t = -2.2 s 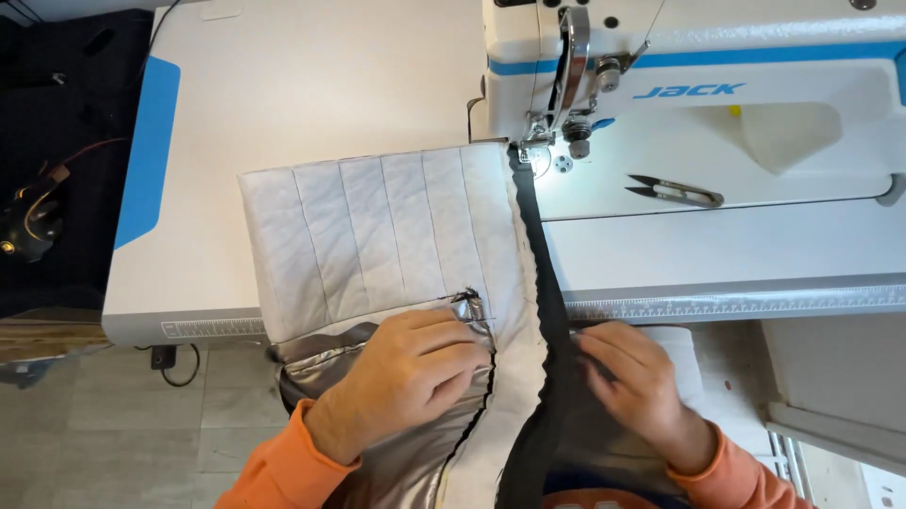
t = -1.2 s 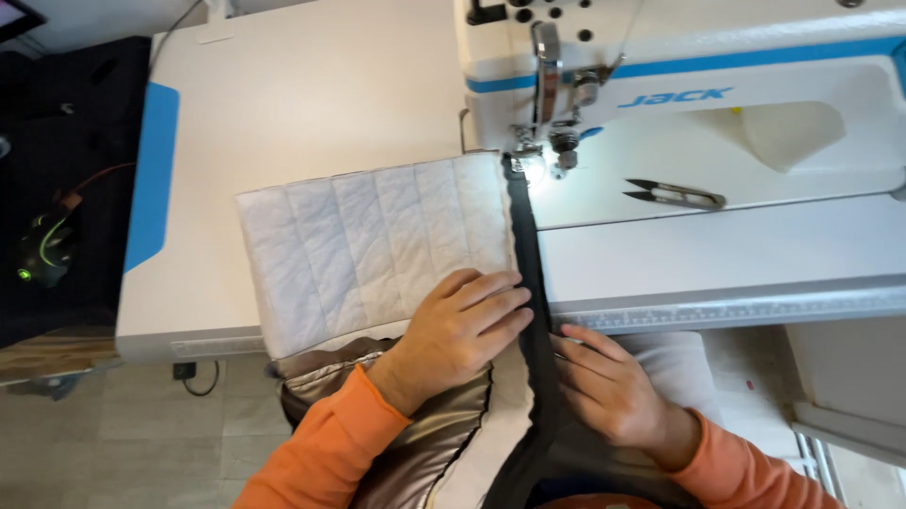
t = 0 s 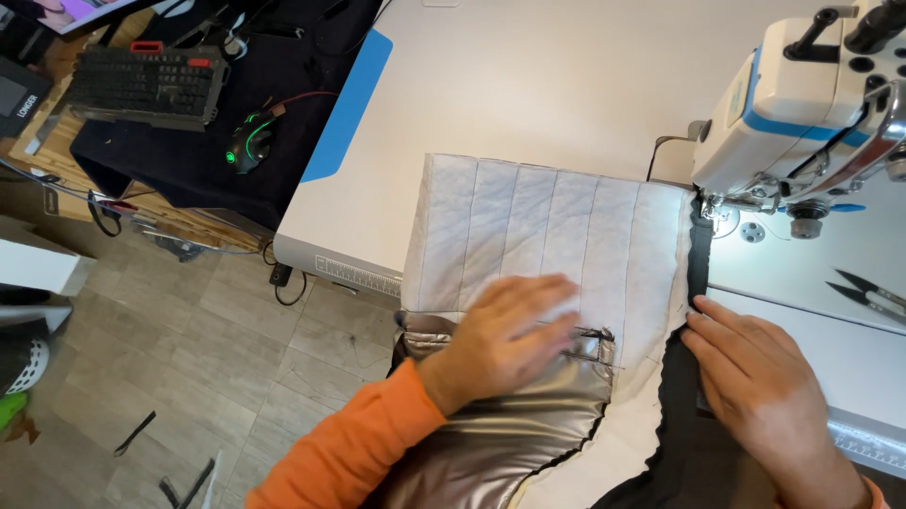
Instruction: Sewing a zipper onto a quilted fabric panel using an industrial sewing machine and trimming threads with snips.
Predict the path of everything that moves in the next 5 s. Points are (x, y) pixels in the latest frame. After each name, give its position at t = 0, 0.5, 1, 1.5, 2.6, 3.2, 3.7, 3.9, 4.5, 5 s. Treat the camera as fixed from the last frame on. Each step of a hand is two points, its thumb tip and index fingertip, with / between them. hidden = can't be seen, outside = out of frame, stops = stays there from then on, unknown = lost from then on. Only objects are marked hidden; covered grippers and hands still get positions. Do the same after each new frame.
white quilted fabric panel with silver pocket and black zipper: (545, 361) (537, 375) (525, 373) (522, 378) (525, 373) (519, 346) (545, 315) (540, 320) (538, 316) (534, 306)
left hand: (576, 344)/(578, 320) (425, 359)/(416, 348) (394, 332)/(393, 338) (603, 323)/(599, 307) (532, 231)/(498, 172) (665, 303)/(699, 269) (667, 296)/(708, 268) (667, 299)/(711, 270) (663, 300)/(701, 268) (666, 272)/(702, 242)
right hand: (701, 347)/(685, 335) (702, 347)/(686, 340) (703, 347)/(686, 341) (700, 346)/(684, 339) (693, 349)/(683, 333) (684, 345)/(678, 330) (713, 341)/(701, 328) (707, 339)/(696, 326) (700, 343)/(692, 328) (700, 313)/(695, 299)

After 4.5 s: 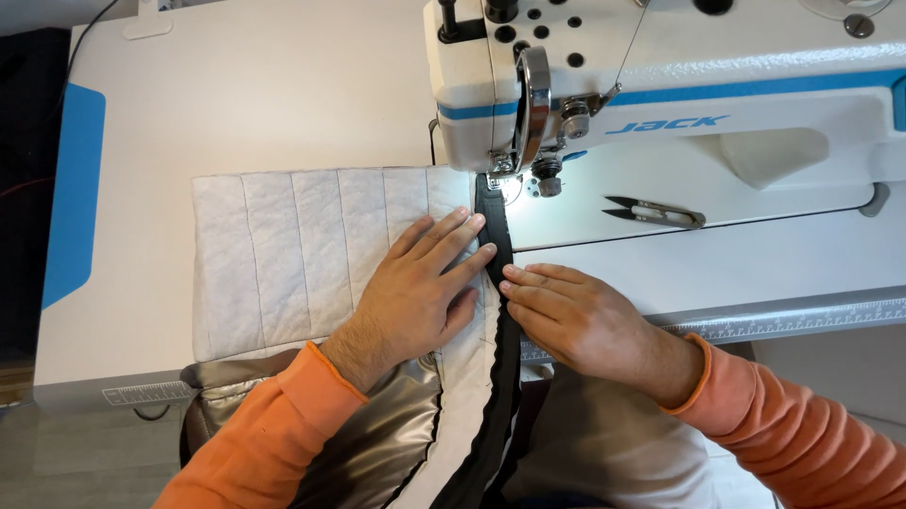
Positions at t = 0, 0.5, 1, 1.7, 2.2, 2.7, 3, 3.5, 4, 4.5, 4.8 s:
white quilted fabric panel with silver pocket and black zipper: (361, 361) (356, 350) (354, 347) (354, 348) (351, 345) (348, 328) (345, 333) (350, 336) (351, 322) (347, 301) (359, 319)
left hand: (476, 288)/(494, 246) (471, 259)/(488, 219) (464, 262)/(483, 227) (467, 273)/(489, 248) (463, 260)/(486, 233) (455, 231)/(474, 204) (451, 259)/(471, 225) (462, 288)/(487, 260) (459, 271)/(483, 240) (450, 235)/(474, 205) (452, 292)/(469, 259)
right hand: (514, 320)/(505, 307) (507, 289)/(500, 277) (503, 312)/(492, 292) (510, 323)/(496, 304) (505, 298)/(490, 283) (499, 281)/(486, 266) (477, 308)/(463, 293) (506, 315)/(493, 302) (508, 294)/(495, 283) (504, 280)/(499, 264) (528, 397)/(546, 403)

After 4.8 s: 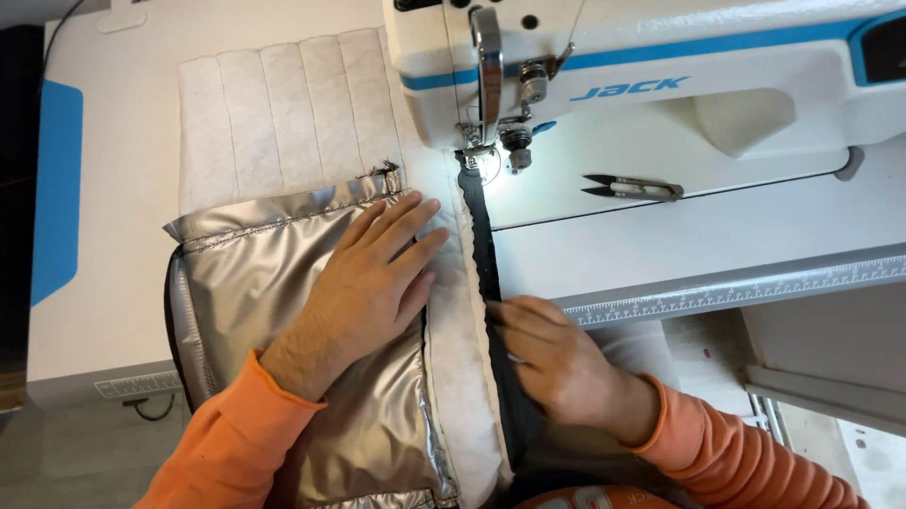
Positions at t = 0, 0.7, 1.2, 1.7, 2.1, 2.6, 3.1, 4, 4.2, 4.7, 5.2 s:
white quilted fabric panel with silver pocket and black zipper: (337, 297) (339, 296) (329, 291) (330, 286) (330, 288) (329, 283) (324, 269) (317, 260) (323, 262) stops
left hand: (430, 269)/(445, 235) (449, 269)/(476, 235) (444, 265)/(465, 222) (444, 268)/(470, 225) (443, 267)/(469, 228) (444, 269)/(471, 224) (439, 243)/(465, 201) (442, 282)/(459, 217) (456, 302)/(464, 221) (453, 299)/(472, 237) (454, 287)/(463, 229)
right hand: (503, 365)/(524, 372) (497, 287)/(480, 271) (475, 285)/(456, 269) (493, 292)/(469, 275) (493, 293)/(474, 278) (496, 292)/(479, 277) (493, 266)/(474, 250) (476, 290)/(467, 280) (483, 311)/(469, 295) (491, 308)/(480, 296) (493, 301)/(476, 283)

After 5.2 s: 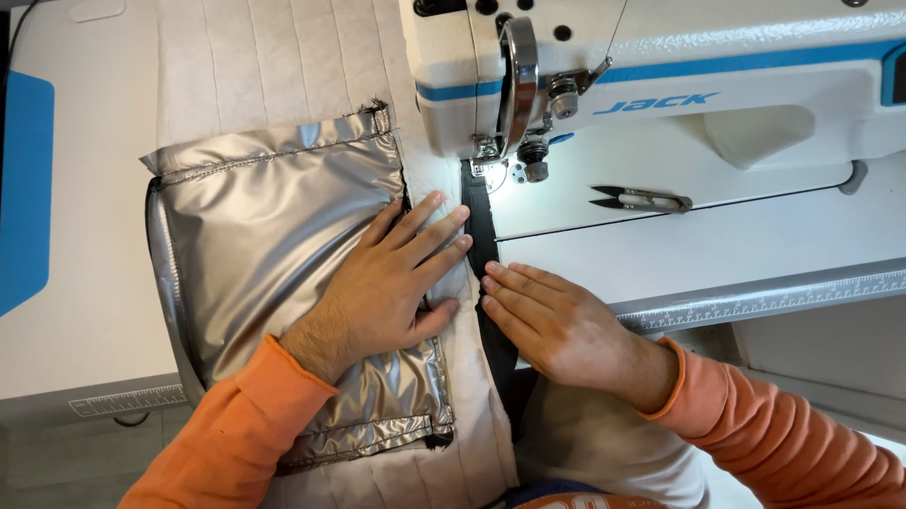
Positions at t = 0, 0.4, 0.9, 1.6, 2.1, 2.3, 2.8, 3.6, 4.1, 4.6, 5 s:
white quilted fabric panel with silver pocket and black zipper: (323, 271) (316, 253) (309, 221) (314, 232) (312, 226) (311, 221) (308, 202) (305, 217) (289, 221) (307, 207) (305, 205)
left hand: (458, 303)/(468, 242) (451, 276)/(462, 214) (444, 242)/(458, 179) (431, 307)/(473, 265) (434, 301)/(468, 264) (435, 295)/(468, 256) (431, 269)/(462, 226) (450, 275)/(482, 229) (416, 309)/(456, 243) (421, 295)/(457, 228) (422, 296)/(465, 250)
right hand: (500, 320)/(482, 300) (495, 291)/(478, 271) (488, 248)/(471, 236) (494, 334)/(486, 323) (484, 327)/(479, 318) (485, 320)/(481, 311) (485, 290)/(474, 279) (490, 326)/(470, 317) (474, 356)/(457, 339) (455, 351)/(437, 332) (476, 350)/(461, 334)

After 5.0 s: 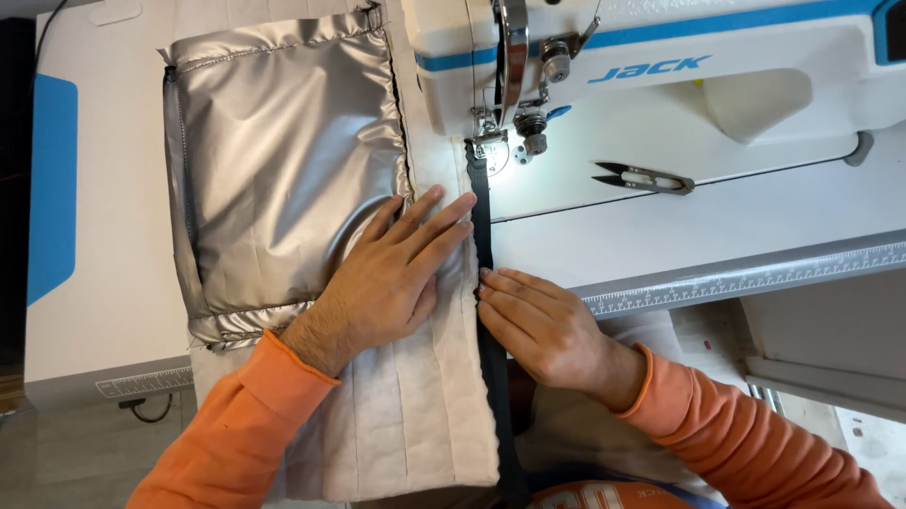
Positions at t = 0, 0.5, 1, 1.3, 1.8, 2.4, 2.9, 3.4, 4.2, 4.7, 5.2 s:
white quilted fabric panel with silver pocket and black zipper: (319, 184) (317, 181) (318, 181) (327, 199) (320, 193) (310, 166) (301, 124) (322, 145) (326, 144) (323, 144) (315, 144)
left hand: (432, 274)/(472, 227) (431, 274)/(471, 235) (433, 275)/(467, 236) (452, 284)/(482, 241) (448, 280)/(478, 238) (444, 245)/(473, 202) (434, 206)/(464, 165) (509, 376)/(504, 286) (483, 362)/(492, 348) (481, 375)/(494, 352) (477, 373)/(490, 350)
right hand: (484, 320)/(470, 306) (488, 319)/(476, 308) (484, 328)/(477, 318) (507, 324)/(502, 316) (510, 319)/(505, 313) (512, 290)/(494, 272) (511, 267)/(487, 238) (534, 343)/(521, 308) (530, 359)/(522, 352) stops

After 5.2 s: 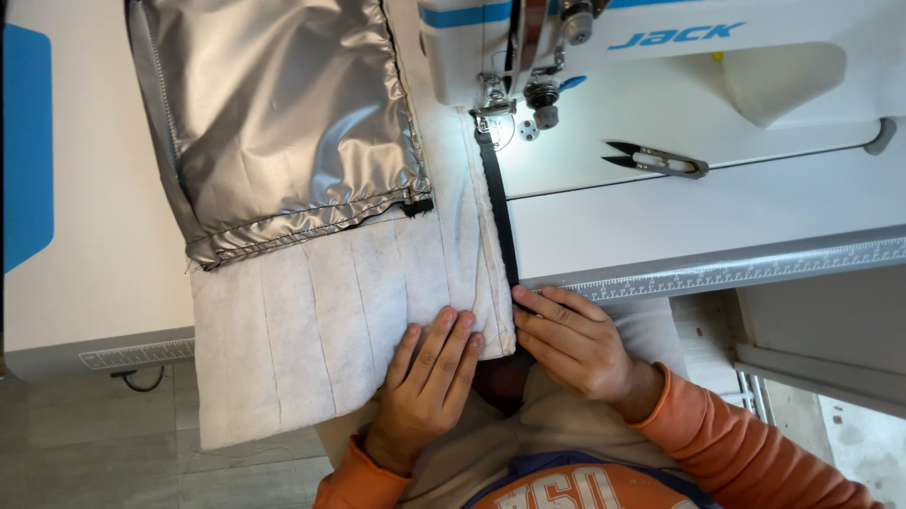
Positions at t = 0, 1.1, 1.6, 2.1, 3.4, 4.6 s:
white quilted fabric panel with silver pocket and black zipper: (304, 110) (340, 131) (325, 129) (306, 126) (297, 133) (287, 119)
right hand: (521, 339)/(514, 335) (533, 325)/(530, 314) unknown

